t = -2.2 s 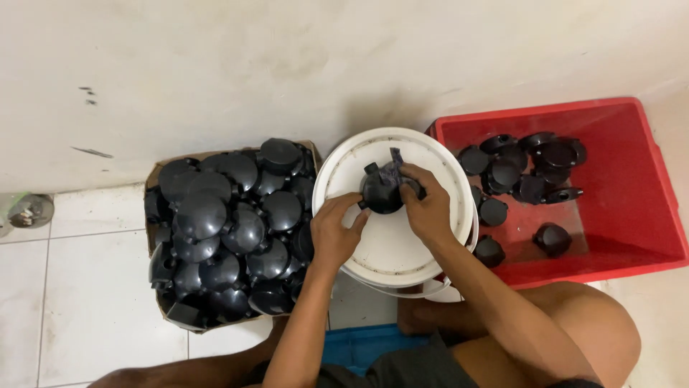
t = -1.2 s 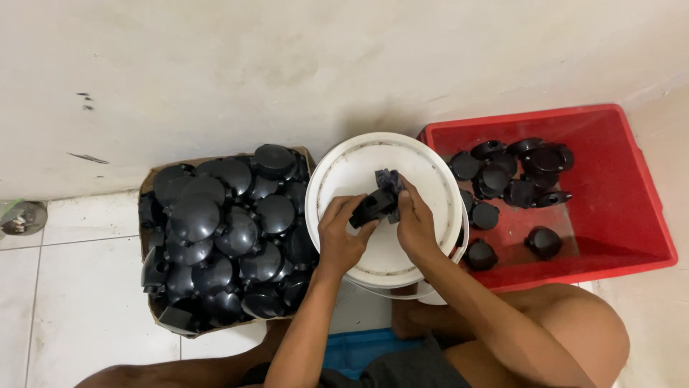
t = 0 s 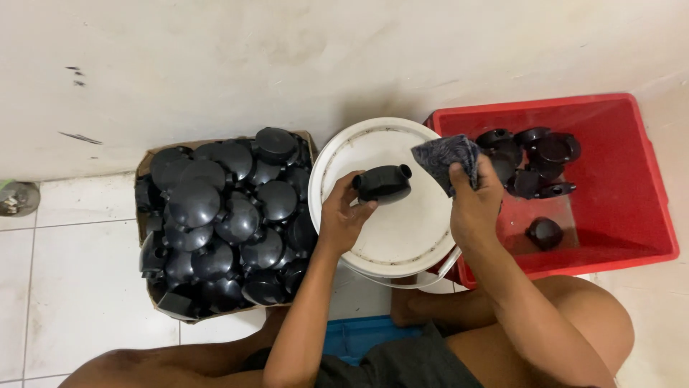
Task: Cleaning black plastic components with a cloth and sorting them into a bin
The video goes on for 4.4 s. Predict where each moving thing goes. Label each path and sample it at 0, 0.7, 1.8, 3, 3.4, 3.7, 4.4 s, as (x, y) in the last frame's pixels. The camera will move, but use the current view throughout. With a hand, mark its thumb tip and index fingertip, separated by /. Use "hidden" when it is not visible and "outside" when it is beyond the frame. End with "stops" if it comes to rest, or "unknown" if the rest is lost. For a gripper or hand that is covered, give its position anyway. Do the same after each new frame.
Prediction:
dark blue patterned cloth: (447, 160) (396, 224) (407, 200) (391, 181) (406, 191) (375, 181) (347, 193)
round black plastic component: (382, 183) (368, 211) (370, 203) (357, 191) (363, 186) (367, 205) (340, 216)
left hand: (376, 203)/(363, 172) (357, 183)/(373, 186) (382, 226)/(366, 180) (367, 203)/(347, 178) (376, 203)/(351, 176) (384, 206)/(372, 193) (323, 200)/(345, 170)
right hand: (452, 162)/(456, 156) (413, 228)/(407, 233) (413, 208)/(403, 194) (383, 193)/(381, 201) (406, 208)/(402, 204) (369, 208)/(382, 168) (338, 248)/(344, 191)

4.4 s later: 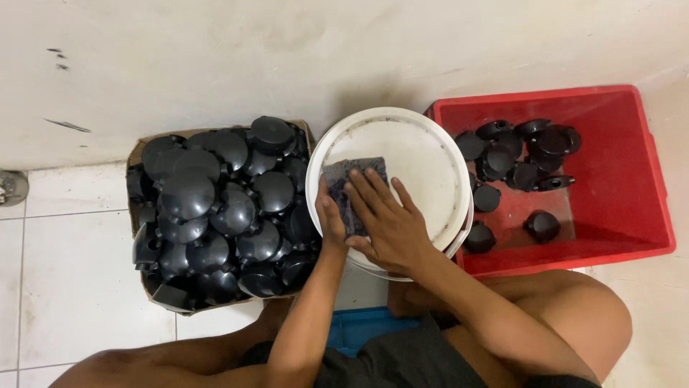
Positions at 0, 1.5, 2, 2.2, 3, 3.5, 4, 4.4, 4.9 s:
dark blue patterned cloth: (350, 185) (419, 183) stops
round black plastic component: (342, 210) (307, 172) (265, 160) (265, 163) (253, 164) (251, 166) (259, 169) stops
left hand: (326, 193)/(348, 163) (255, 179)/(292, 166) (282, 192)/(277, 171) (286, 190)/(280, 181) (279, 182)/(278, 177) (282, 188)/(281, 181) (296, 177)/(313, 184) (408, 182)/(414, 189) (533, 218)/(535, 227)
right hand: (341, 243)/(347, 184) (325, 184)/(314, 154) (266, 151)/(267, 133) (262, 145)/(264, 133) (256, 152)/(243, 138) (258, 154)/(242, 137) (313, 143)/(304, 134) (478, 167)/(470, 161) (569, 203)/(564, 197)

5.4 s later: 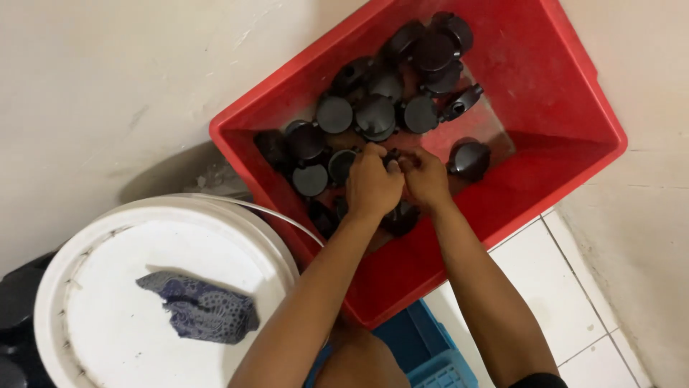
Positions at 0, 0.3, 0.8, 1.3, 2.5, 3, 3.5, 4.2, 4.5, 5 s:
dark blue patterned cloth: (205, 308) (205, 308) (205, 308) (205, 308) (205, 308) (192, 309) (135, 375) (122, 382) (106, 348) outside
round black plastic component: (375, 114) (375, 114) (377, 118) (387, 120) (58, 370) (99, 387) (121, 355) (121, 366) (128, 366) outside
left hand: (390, 161)/(382, 152) (382, 125)/(363, 111) (365, 132)/(353, 112) (348, 129)/(344, 109) outside outside/(45, 384) (157, 381)/(53, 365) (132, 387)/(47, 375) (166, 384)/(74, 354) outside/(25, 381)
right hand: (401, 159)/(399, 152) (396, 125)/(399, 102) (393, 121)/(395, 103) (424, 125)/(426, 108) (121, 342)/(102, 323) (208, 324)/(189, 297) outside outside (110, 386)/(102, 332) outside

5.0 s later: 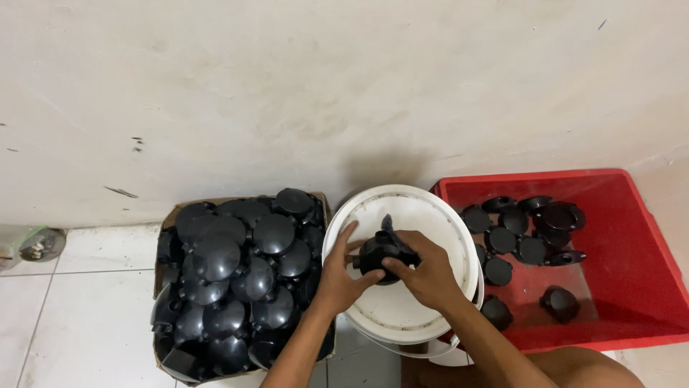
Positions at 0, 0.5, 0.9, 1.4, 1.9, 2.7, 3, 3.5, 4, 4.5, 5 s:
dark blue patterned cloth: (394, 239) (386, 236) (383, 236) (419, 249) (375, 286) (434, 229) (412, 260) (423, 281) (407, 242) (401, 260) (412, 250)
round black plastic component: (379, 259) (370, 252) (369, 252) (368, 247) (377, 242) (393, 256) (374, 258) (383, 258) (385, 265) (369, 271) (378, 261)
left hand: (383, 274)/(354, 224) (379, 267)/(367, 242) (377, 271)/(366, 242) (365, 256)/(353, 231) (380, 257)/(361, 238) (393, 270)/(382, 240) (364, 250)/(372, 236) (376, 257)/(372, 226) (392, 279)/(380, 242) (378, 251)/(378, 247) (369, 244)/(371, 245)
right hand: (386, 258)/(388, 233) (380, 276)/(389, 232) (387, 255)/(388, 231) (425, 247)/(416, 235) (381, 282)/(367, 268) (443, 235)/(434, 245) (408, 280)/(407, 280) (418, 263)/(412, 258) (411, 257)/(407, 256) (400, 283)/(399, 284) (407, 262)/(413, 272)

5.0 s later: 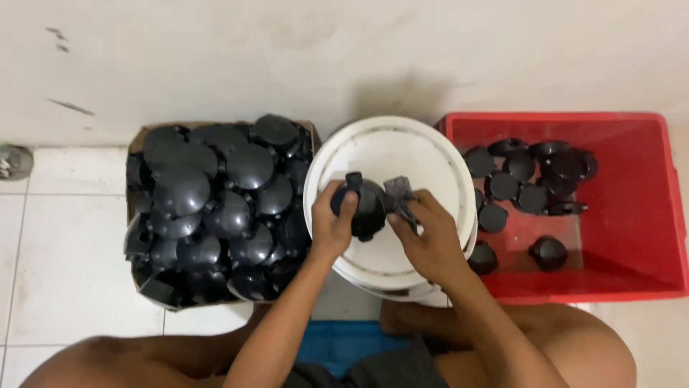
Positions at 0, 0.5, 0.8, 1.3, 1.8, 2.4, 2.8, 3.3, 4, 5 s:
dark blue patterned cloth: (399, 198) (426, 191) (398, 187) (395, 182) (371, 209) (368, 198) (359, 212) (369, 207) (361, 213) (416, 195)
round black plastic component: (361, 208) (376, 211) (370, 216) (364, 204) (350, 208) (341, 223) (335, 218) (337, 221) (337, 233) (237, 219)
left hand: (351, 189)/(355, 189) (385, 226)/(364, 194) (384, 230)/(364, 199) (376, 220)/(361, 195) (353, 208)/(366, 183) (339, 206)/(360, 176) (334, 195)/(364, 183) (326, 191)/(362, 181) (337, 209)/(361, 212) (284, 237)/(246, 173)
right hand: (392, 212)/(398, 223) (421, 219)/(429, 203) (382, 219)/(399, 206) (386, 216)/(394, 215) (380, 226)/(379, 222) (367, 231)/(361, 215) (353, 262)/(348, 222) (361, 256)/(366, 222) (356, 267)/(357, 234) (302, 213)/(309, 177)

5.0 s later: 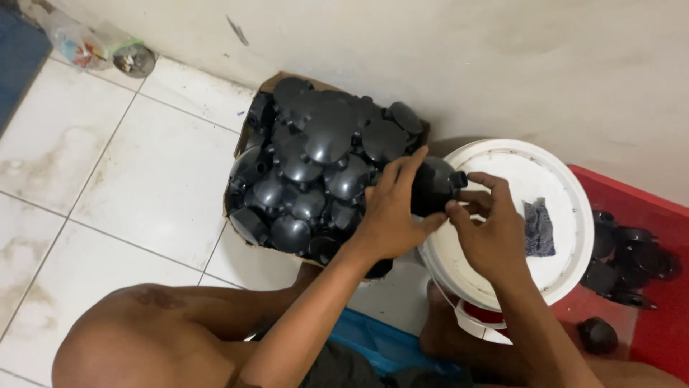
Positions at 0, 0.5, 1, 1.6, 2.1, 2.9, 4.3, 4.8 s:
round black plastic component: (433, 186) (248, 175) (237, 201) (236, 202) (246, 203) hidden hidden hidden
round black plastic component: (533, 316) (533, 316) (533, 316) (533, 316) (533, 316) (533, 316) (545, 307) (679, 309)
left hand: (439, 220)/(425, 149) (259, 187)/(247, 148) (245, 210)/(239, 184) (232, 196)/(226, 179) (324, 157)/(323, 164) (666, 266)/(615, 286) (524, 308)/(511, 298) (648, 308)/(639, 280)
right hand: (457, 204)/(475, 174) (280, 195)/(306, 165) (260, 219)/(277, 196) (269, 221)/(286, 198) (351, 197)/(360, 207) outside (567, 306)/(562, 311) outside

